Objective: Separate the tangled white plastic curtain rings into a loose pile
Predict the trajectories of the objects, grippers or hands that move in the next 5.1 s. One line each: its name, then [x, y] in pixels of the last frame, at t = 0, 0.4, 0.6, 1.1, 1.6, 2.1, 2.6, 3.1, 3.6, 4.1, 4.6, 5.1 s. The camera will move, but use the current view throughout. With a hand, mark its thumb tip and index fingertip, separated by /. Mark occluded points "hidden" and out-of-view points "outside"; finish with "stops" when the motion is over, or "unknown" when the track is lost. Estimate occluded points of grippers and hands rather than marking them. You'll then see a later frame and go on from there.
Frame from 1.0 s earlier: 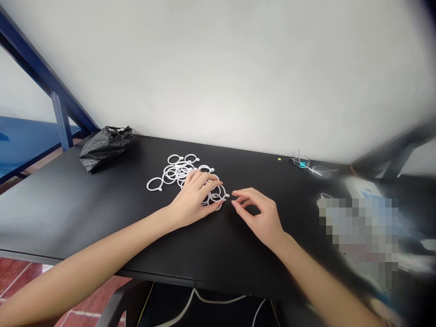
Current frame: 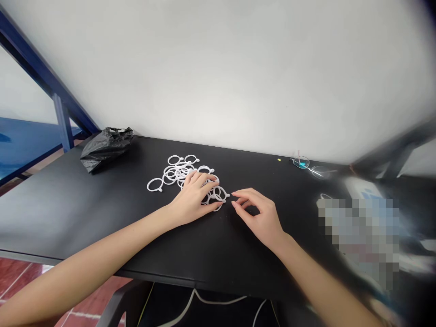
pile of white curtain rings: [191, 178] [192, 182] [196, 184] [202, 187] [209, 193] [209, 193] [213, 194] [217, 198] [217, 198] [216, 198] [214, 194] [212, 194]
small bunch of white curtain rings: hidden hidden hidden hidden hidden hidden hidden hidden [232, 201] [234, 204] [237, 204] [244, 201]
white curtain ring: [155, 184] [155, 184] [155, 184] [155, 184] [155, 184] [166, 188] [177, 192] [183, 197] [183, 196] [183, 196] hidden hidden
white curtain ring: hidden [215, 203] [215, 203] [219, 209] [224, 219] [224, 219] [226, 219] [228, 236] stops
white curtain ring: hidden hidden [189, 199] [191, 207] [194, 213] [194, 213] [195, 218] [197, 230] stops
white curtain ring: hidden hidden [202, 197] [205, 204] [208, 213] [208, 213] [210, 216] [212, 233] stops
left hand: [220, 201]/[221, 186] [211, 181]/[209, 167] [200, 168]/[196, 154] [211, 183]/[209, 166] [204, 174]/[199, 157] [193, 162]/[189, 154] [219, 205]/[219, 175] [222, 209]/[227, 192] [221, 203]/[224, 196] [219, 200]/[224, 199] [205, 197]/[225, 187] [208, 185]/[218, 186]
right hand: [236, 202]/[231, 198] [237, 202]/[232, 199] [234, 204]/[231, 197] [229, 209]/[226, 194] [226, 212]/[229, 187] [224, 218]/[227, 189] [225, 217]/[227, 187] [232, 210]/[225, 194] [231, 207]/[232, 197] [234, 208]/[232, 198] [240, 201]/[237, 202] [246, 198]/[242, 195]

